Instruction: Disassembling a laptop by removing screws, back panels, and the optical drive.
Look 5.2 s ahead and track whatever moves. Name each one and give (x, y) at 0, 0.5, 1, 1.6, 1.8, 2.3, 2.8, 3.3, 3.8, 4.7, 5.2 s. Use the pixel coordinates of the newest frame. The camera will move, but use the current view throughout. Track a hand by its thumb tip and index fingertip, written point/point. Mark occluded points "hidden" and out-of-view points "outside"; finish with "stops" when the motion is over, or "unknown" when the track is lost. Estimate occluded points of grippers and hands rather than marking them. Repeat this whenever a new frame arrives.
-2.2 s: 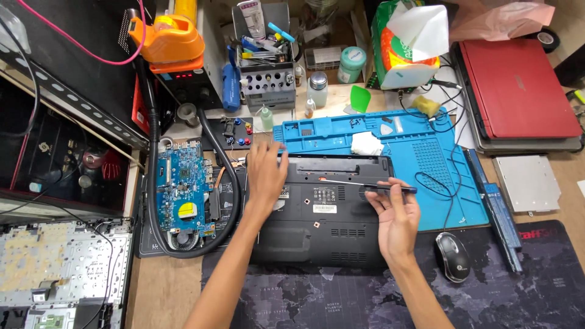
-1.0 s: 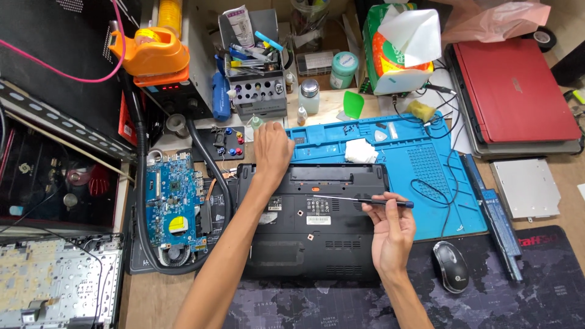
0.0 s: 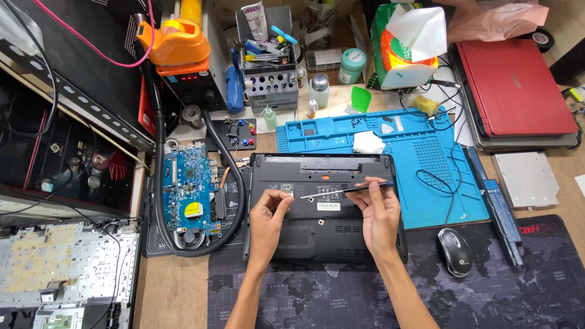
precision screwdriver with dark blue handle: (352, 189) (350, 191) (351, 193) (347, 188) (337, 184) (257, 212) (248, 215) (243, 209) (231, 207) (239, 214) (241, 208)
left hand: (291, 197)/(291, 199) (292, 200)/(292, 201) (294, 201)/(293, 204) (269, 231)/(265, 221) (253, 232)/(249, 223) (256, 232)/(246, 220) (256, 231)/(246, 220) (257, 233)/(253, 224) stops
right hand: (375, 184)/(368, 180) (377, 186)/(370, 182) (372, 188)/(368, 185) (368, 183)/(388, 169) (356, 177)/(381, 164) (264, 212)/(265, 197) (254, 218)/(252, 208) (244, 209)/(243, 201) (247, 211)/(240, 199) (233, 224)/(241, 207) (248, 211)/(245, 192)

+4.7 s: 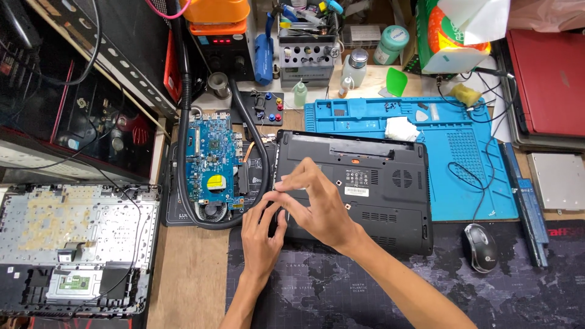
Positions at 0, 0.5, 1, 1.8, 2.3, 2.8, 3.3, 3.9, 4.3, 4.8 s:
black laptop: (351, 191) (351, 191) (351, 193) (362, 193) stops
precision screwdriver with dark blue handle: (278, 191) (277, 184) (421, 208) (440, 205) (454, 174) (352, 86) (298, 57) (323, 51) (350, 65) (353, 73)
left hand: (280, 212)/(280, 200) (283, 212)/(280, 202) (290, 213)/(279, 193) (307, 199)/(302, 184) (297, 193)/(294, 174) (301, 159)/(300, 135) stops
right hand: (269, 200)/(282, 184) (281, 189)/(283, 169) (425, 179)/(414, 200) (444, 184)/(435, 208) (457, 171)/(433, 184) (342, 92)/(377, 78) (297, 63)/(300, 58) (325, 56)/(337, 48) (353, 59)/(369, 43) (354, 69)/(369, 53)

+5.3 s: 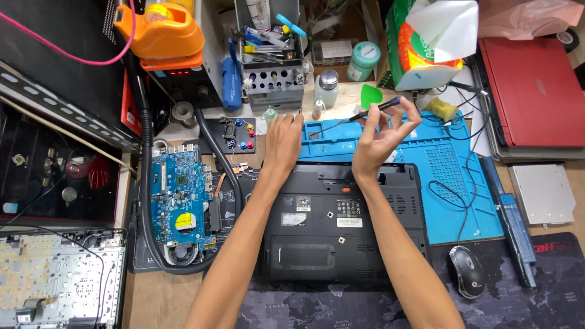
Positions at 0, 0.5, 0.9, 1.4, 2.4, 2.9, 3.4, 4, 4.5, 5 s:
precision screwdriver with dark blue handle: (356, 117) (361, 118) (358, 121) (359, 132) (364, 197) (363, 201) (459, 238) (448, 248) (445, 248) (441, 247)
left hand: (296, 127)/(299, 127) (298, 132)/(301, 123) (297, 132)/(299, 131) (292, 135)/(292, 134) (301, 211)/(307, 202) (305, 215)/(316, 204) (385, 264)/(379, 233) (391, 262)/(386, 236) (390, 262)/(385, 236) (388, 266)/(392, 239)
right hand: (376, 109)/(402, 100) (381, 111)/(404, 102) (376, 112)/(398, 103) (378, 124)/(402, 116) (391, 196)/(412, 193) (391, 199)/(416, 197) (468, 238)/(509, 229) (453, 252)/(478, 245) (441, 249)/(469, 246) (463, 248)/(483, 244)

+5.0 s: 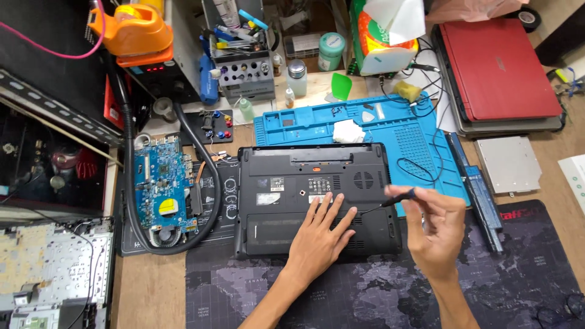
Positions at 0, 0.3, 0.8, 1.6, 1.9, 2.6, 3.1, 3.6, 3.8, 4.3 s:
precision screwdriver with dark blue handle: (388, 203) (388, 209) (393, 210) (401, 209) (399, 209) (388, 206) (385, 205) (385, 171) (359, 169) (356, 169)
left hand: (353, 233)/(356, 207) (354, 233)/(355, 209) (352, 232)/(354, 209) (390, 215)/(407, 188) (378, 219)/(416, 206) (370, 217)/(411, 204) (390, 222)/(381, 177) (282, 158)/(282, 155) (273, 133)/(273, 129) (272, 127)/(276, 123)
right hand: (407, 203)/(421, 195) (397, 209)/(421, 201) (394, 214)/(420, 211) (417, 244)/(432, 226) (423, 245)/(431, 226) (423, 235)/(444, 217) (390, 212)/(403, 209) (389, 157)/(420, 135) (360, 152)/(377, 133) (358, 154)/(374, 135)

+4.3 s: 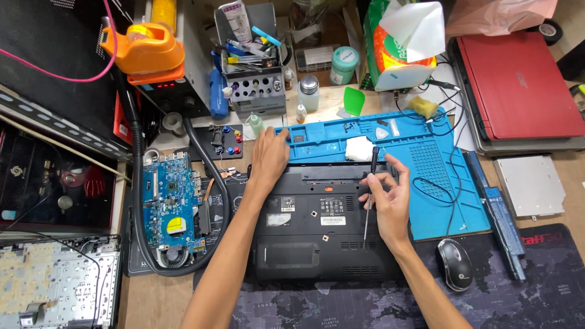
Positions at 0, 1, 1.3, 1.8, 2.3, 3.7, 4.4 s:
precision screwdriver with dark blue handle: (370, 192) (370, 186) (377, 179) (359, 190) (352, 193) (365, 193) (335, 245)
left hand: (282, 144)/(286, 140) (286, 137)/(285, 136) (285, 171)/(288, 181) (292, 208)/(294, 209) (298, 214)/(298, 211) (291, 211)/(293, 198) (324, 227)/(322, 207)
right hand: (372, 177)/(388, 157) (373, 176)/(388, 157) (380, 176)/(384, 163) (372, 189)/(379, 180) (366, 192)/(373, 183) (382, 192)/(420, 180) (339, 246)/(346, 235)

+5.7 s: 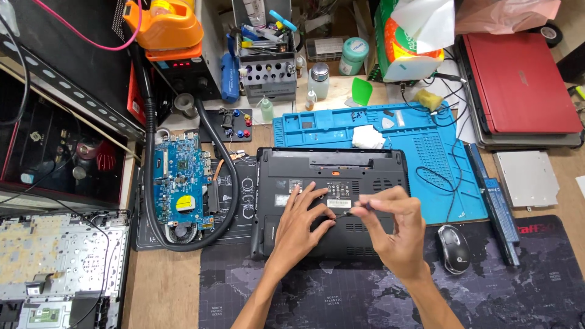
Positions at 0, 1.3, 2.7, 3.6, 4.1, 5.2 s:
precision screwdriver with dark blue handle: (353, 211) (351, 217) (344, 208) (348, 208) (326, 180) (262, 84)
left hand: (334, 219)/(331, 222) (333, 220)/(332, 222) (334, 221)/(331, 222) (292, 196)/(302, 192) (269, 180)/(264, 155) (250, 181)/(262, 159)
right hand: (357, 213)/(378, 204) (345, 226)/(367, 218) (350, 214)/(355, 204) (355, 212)/(367, 205) (326, 186)/(330, 167) (276, 107)/(261, 90)

